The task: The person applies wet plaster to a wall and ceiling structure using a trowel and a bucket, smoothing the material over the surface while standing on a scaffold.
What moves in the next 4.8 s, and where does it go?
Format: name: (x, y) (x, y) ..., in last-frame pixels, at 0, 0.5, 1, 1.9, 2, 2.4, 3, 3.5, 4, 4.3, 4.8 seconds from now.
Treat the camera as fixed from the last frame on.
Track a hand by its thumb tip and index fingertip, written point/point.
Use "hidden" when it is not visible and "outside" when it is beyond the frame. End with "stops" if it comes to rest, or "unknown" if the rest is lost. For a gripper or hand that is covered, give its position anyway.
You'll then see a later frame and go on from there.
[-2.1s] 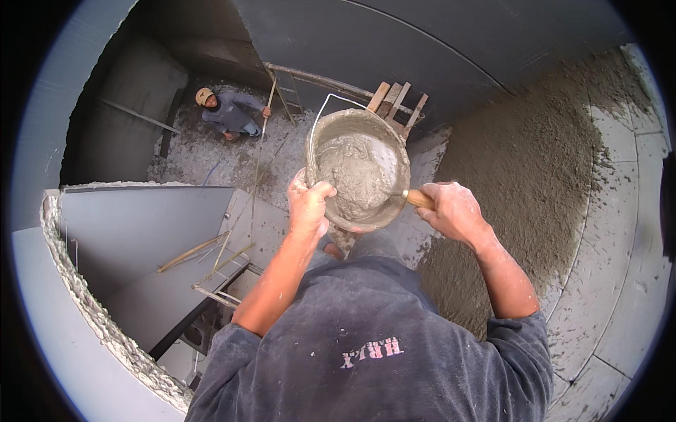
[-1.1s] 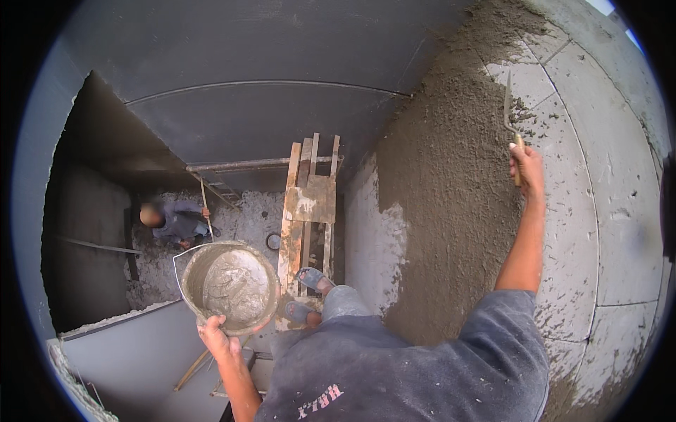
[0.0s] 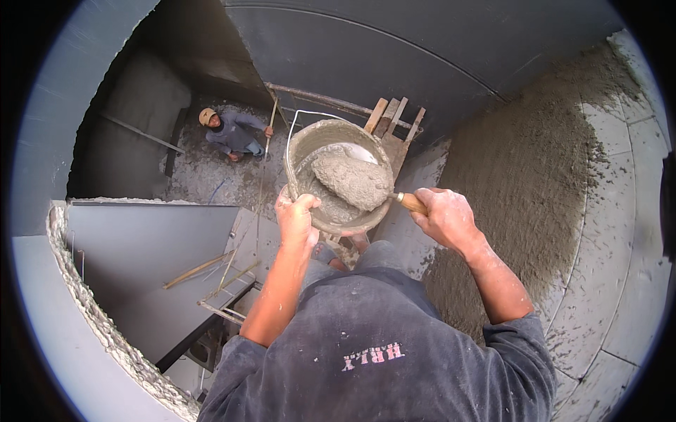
plaster bucket with wire handle: (339, 177) (305, 175) (330, 183) (354, 171) (349, 168) (309, 172) (346, 177) (371, 180) (326, 180) (310, 182) (348, 191)
trowel with wooden handle: (375, 190) (403, 96) (609, 140) (389, 182) (387, 178) (503, 61) (484, 148) (393, 203) (367, 177) (493, 143) (539, 189)
left hand: (315, 199)/(307, 180) (279, 204)/(271, 180) (302, 205)/(295, 183) (325, 193)/(319, 171) (321, 190)/(313, 170) (282, 202)/(275, 175) (314, 199)/(311, 176) (347, 195)/(342, 173) (302, 203)/(296, 180) (282, 210)/(278, 190) (317, 209)/(312, 188)
right hand: (415, 214)/(420, 205) (469, 145)/(460, 135) (610, 174)/(610, 183) (431, 210)/(436, 199) (433, 206)/(439, 195) (539, 123)/(528, 118) (516, 189)/(525, 184) (431, 225)/(436, 217) (422, 215)/(425, 197) (518, 197)/(511, 190) (556, 243)/(565, 240)

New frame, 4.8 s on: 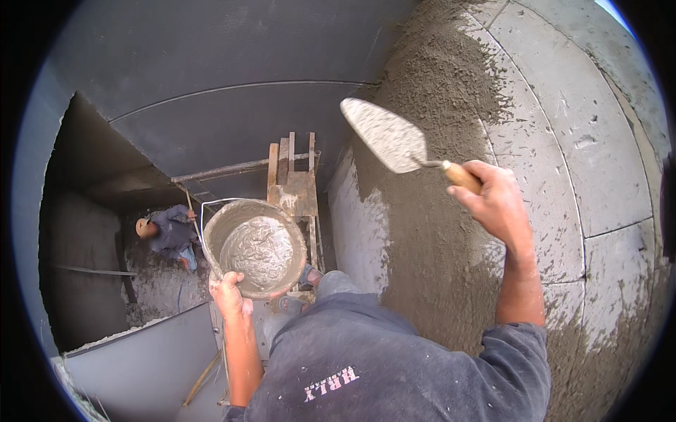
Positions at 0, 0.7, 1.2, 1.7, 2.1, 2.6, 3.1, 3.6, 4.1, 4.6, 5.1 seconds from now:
plaster bucket with wire handle: (255, 249) (247, 241) (209, 243) (243, 234) (266, 221) (230, 237) (229, 242) (255, 217) (240, 224) (215, 233) (252, 224)
trowel with wooden handle: (409, 153) (275, 236) (259, 100) (452, 105) (295, 229) (239, 182) (519, 35) (299, 172) (266, 219) (345, 6) (431, 109)
left hand: (237, 277)/(226, 261) (237, 269)/(225, 253) (195, 279)/(184, 263) (227, 261)/(218, 244) (245, 249)/(236, 231) (214, 267)/(203, 253) (215, 271)/(205, 256) (239, 240)/(229, 223) (225, 251)/(213, 236) (202, 265)/(191, 252) (232, 251)/(222, 233)
right hand: (456, 189)/(466, 180) (322, 247)/(324, 234) (334, 121)/(328, 117) (486, 148)/(492, 147) (333, 221)/(336, 219) (310, 191)/(308, 171) (525, 51)/(524, 59) (341, 171)/(341, 167) (313, 224)/(312, 208) (410, 40)/(403, 41) (481, 143)/(492, 137)

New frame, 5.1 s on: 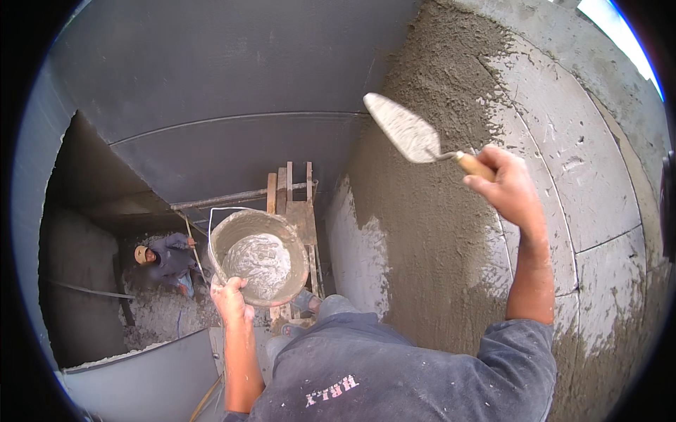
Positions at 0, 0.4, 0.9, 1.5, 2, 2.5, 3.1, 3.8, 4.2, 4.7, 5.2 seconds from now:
plaster bucket with wire handle: (259, 257) (276, 253) (235, 263) (255, 258) (295, 242) (276, 259) (231, 274) (283, 265) (293, 260) (240, 266) (250, 273)
trowel with wooden handle: (426, 148) (308, 258) (266, 257) (583, 152) (362, 204) (306, 254) (261, 267) (431, 234) (318, 279) (258, 239) (520, 205)
left hand: (241, 283)/(230, 266) (261, 270)/(251, 250) (222, 290)/(210, 272) (239, 284)/(227, 266) (276, 262)/(268, 241) (261, 271)/(251, 251) (213, 302)/(203, 284) (260, 285)/(253, 268) (270, 281)/(264, 262) (221, 292)/(210, 275) (230, 297)/(220, 279)
right hand: (473, 178)/(483, 170) (342, 250)/(341, 242) (323, 260)/(324, 242) (581, 187)/(580, 190) (399, 218)/(401, 216) (340, 246)/(338, 242) (323, 275)/(327, 258) (469, 268)/(478, 260) (356, 282)/(356, 274) (336, 258)/(334, 235) (527, 246)/(533, 240)

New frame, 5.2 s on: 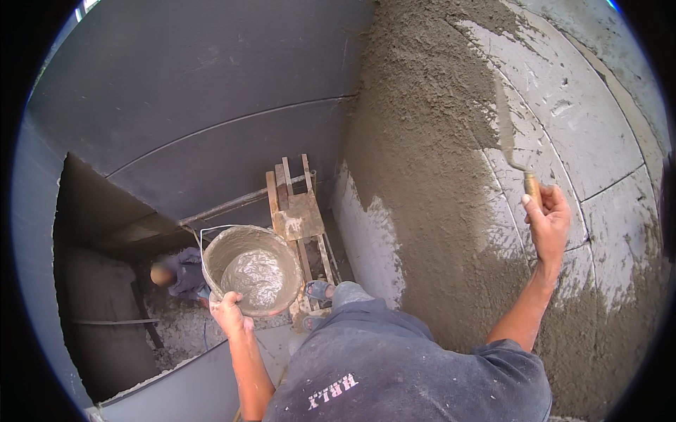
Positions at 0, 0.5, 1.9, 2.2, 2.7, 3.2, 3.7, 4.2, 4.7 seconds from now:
plaster bucket with wire handle: (252, 270) (280, 247) (258, 255) (276, 244) (237, 256) (236, 254) (282, 258) (250, 257) (229, 268)
trowel with wooden handle: (509, 155) (308, 238) (368, 176) (306, 245) (260, 245) (499, 113) (349, 227) (280, 268) (217, 254)
left hand: (237, 297)/(225, 281) (263, 263)/(253, 245) (239, 280)/(228, 264) (258, 262)/(248, 242) (221, 285)/(209, 270) (218, 284)/(207, 271) (261, 272)/(253, 256) (234, 278)/(222, 260) (210, 296)/(199, 281)
right hand: (524, 197)/(529, 190) (341, 231)/(343, 227) (425, 189)/(430, 182) (341, 236)/(341, 231) (315, 249)/(307, 234) (509, 157)/(509, 148) (398, 232)/(398, 227) (323, 270)/(318, 258) (303, 247)/(286, 218)

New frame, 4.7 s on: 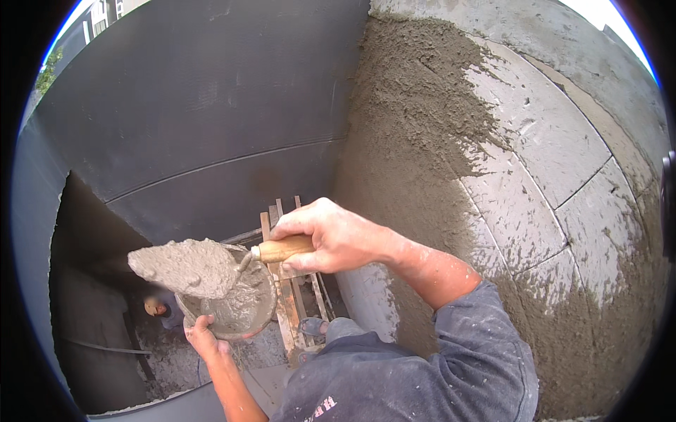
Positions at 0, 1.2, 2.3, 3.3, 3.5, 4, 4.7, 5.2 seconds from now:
plaster bucket with wire handle: (227, 294) (258, 283) (222, 297) (238, 271) (237, 272) (219, 288) (284, 274) (262, 272)
trowel with wooden handle: (220, 268) (287, 294) (458, 36) (262, 280) (263, 268) (294, 70) (345, 249) (285, 282)
left hand: (208, 319)/(197, 305) (242, 303)/(231, 288) (210, 324)/(197, 311) (224, 286)/(213, 273) (218, 293)/(206, 282) (202, 312)/(191, 300) (259, 283)/(253, 269) (235, 282)/(226, 273)
right hand: (295, 265)/(280, 240) (326, 286)/(324, 278) (464, 53)/(465, 52) (306, 281)/(300, 270) (309, 270)/(301, 258) (358, 95)/(344, 79) (382, 249)/(385, 247) (332, 286)/(327, 275)

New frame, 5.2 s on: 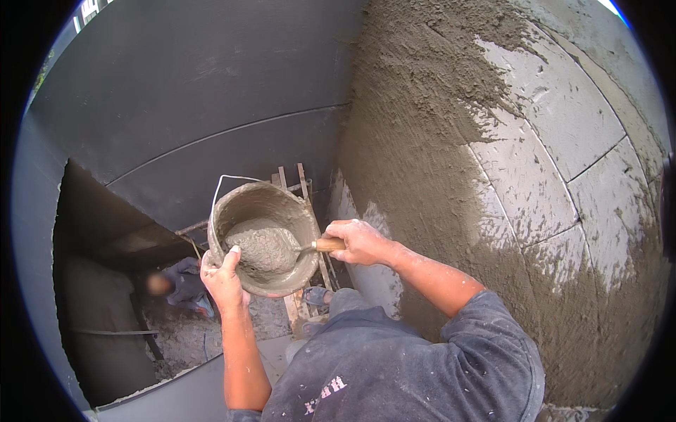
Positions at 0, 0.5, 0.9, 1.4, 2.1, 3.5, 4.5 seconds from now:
plaster bucket with wire handle: (263, 239) (214, 261) (230, 265) (284, 244) (235, 251) (269, 241) (240, 281)
trowel with wooden handle: (287, 249) (224, 216) (545, 139) (325, 216) (256, 246) (286, 270) (548, 163)
left hand: (235, 251)/(226, 242) (180, 279)/(179, 270) (206, 279)/(199, 271) (266, 236)/(259, 226) (203, 266)/(200, 262) (247, 243)/(238, 229) (213, 290)/(206, 284)
right hand: (336, 253)/(331, 241) (315, 217)/(296, 186) (555, 187)/(561, 173) (359, 226)/(360, 222) (309, 251)/(303, 240) (331, 272)/(328, 261) (557, 213)/(558, 201)

